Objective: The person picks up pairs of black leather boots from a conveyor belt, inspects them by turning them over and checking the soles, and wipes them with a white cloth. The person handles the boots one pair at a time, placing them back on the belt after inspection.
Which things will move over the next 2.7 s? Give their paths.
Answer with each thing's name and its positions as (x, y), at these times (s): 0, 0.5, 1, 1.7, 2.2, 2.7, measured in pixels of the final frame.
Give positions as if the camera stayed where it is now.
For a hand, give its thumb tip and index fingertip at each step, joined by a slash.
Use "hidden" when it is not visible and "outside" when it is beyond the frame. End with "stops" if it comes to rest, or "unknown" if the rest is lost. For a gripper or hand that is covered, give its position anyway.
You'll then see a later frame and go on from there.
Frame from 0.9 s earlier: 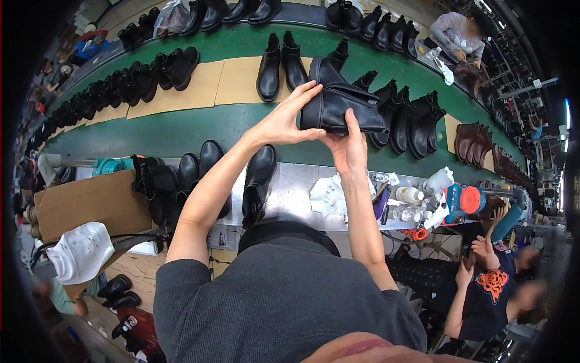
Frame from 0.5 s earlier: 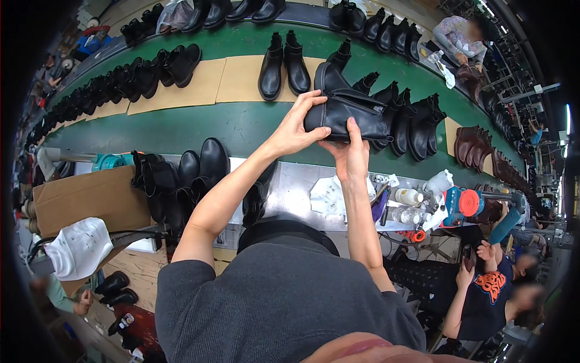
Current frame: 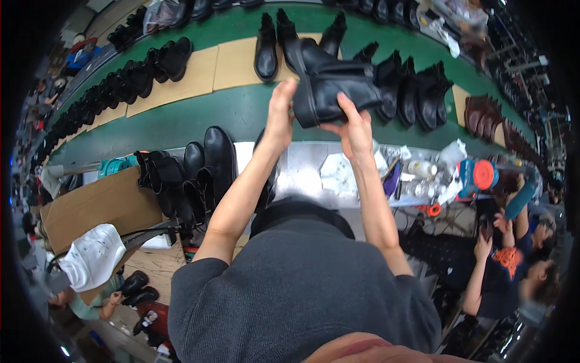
black leather ankle boot: (328, 85) (271, 75) (209, 114) (145, 316) (107, 285) (109, 247)
left hand: (287, 80)/(296, 81) (244, 88)/(262, 80) (233, 190)/(169, 167) (152, 319)/(153, 316) (112, 287)/(109, 282) (110, 249)/(118, 246)
right hand: (343, 95)/(334, 92) (342, 104)/(329, 100) (304, 114)/(267, 113) (197, 258)/(191, 244) (188, 264)/(184, 250) (185, 264)/(180, 250)

